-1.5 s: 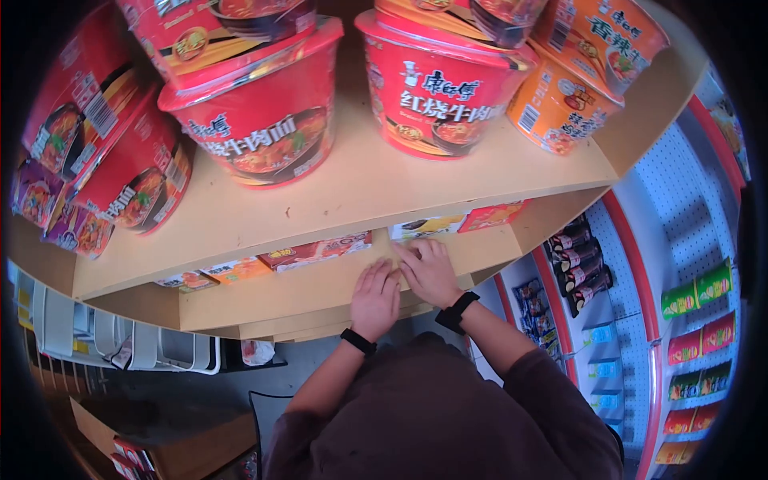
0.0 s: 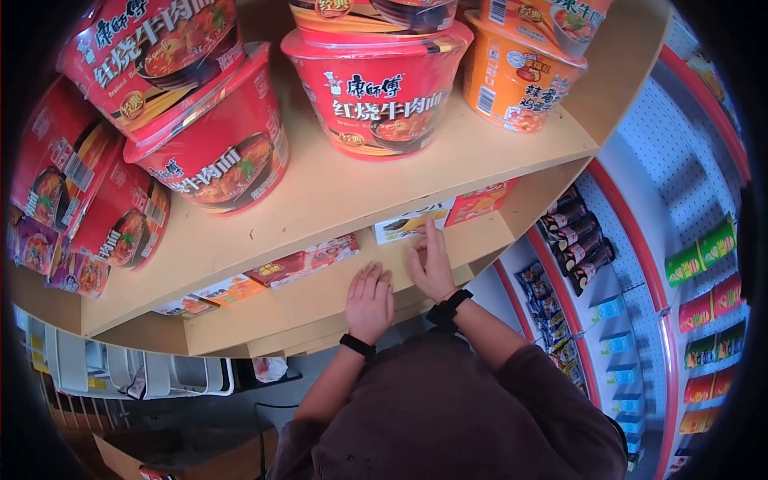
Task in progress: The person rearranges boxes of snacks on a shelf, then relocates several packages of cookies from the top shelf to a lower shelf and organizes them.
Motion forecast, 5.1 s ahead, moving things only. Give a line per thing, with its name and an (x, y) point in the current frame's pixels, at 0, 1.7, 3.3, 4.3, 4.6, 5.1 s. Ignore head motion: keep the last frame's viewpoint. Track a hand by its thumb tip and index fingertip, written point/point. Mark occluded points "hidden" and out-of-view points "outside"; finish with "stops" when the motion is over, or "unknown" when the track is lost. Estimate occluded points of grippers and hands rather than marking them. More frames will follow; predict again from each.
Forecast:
right hand: (413, 252)/(429, 215) (429, 242)/(454, 209) (428, 243)/(449, 211) (425, 244)/(434, 222) (425, 244)/(432, 224) (423, 245)/(427, 229)

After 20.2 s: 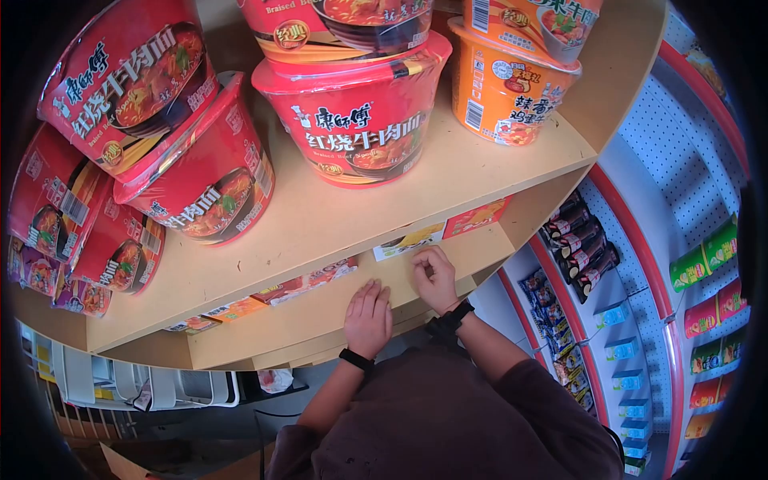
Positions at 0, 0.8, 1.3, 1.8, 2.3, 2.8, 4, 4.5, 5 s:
right hand: (419, 264)/(417, 261) (418, 264)/(416, 262) (418, 264)/(416, 262) (418, 264)/(415, 261) (418, 264)/(415, 262) (417, 265)/(415, 263) (414, 270)/(412, 269) (412, 274)/(411, 273) (410, 277)/(409, 276)

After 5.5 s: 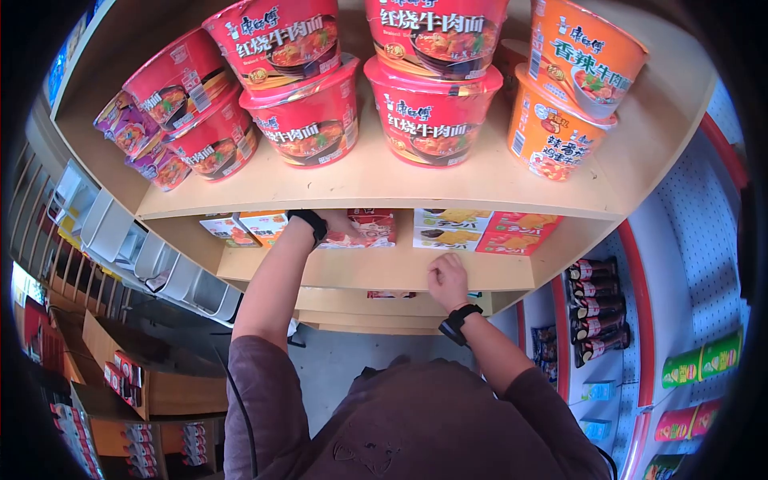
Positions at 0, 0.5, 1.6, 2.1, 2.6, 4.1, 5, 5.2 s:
left hand: (359, 240)/(359, 200) (363, 241)/(364, 204) (383, 245)/(371, 195) (391, 311)/(391, 281) (389, 315)/(389, 279) (388, 317)/(387, 279) (382, 316)/(387, 283) (382, 316)/(387, 283)
right hand: (434, 270)/(434, 269) (433, 270)/(433, 270) (433, 271)/(433, 272) (432, 274)/(433, 274) (430, 274)/(432, 274) (442, 317)/(436, 295) unknown

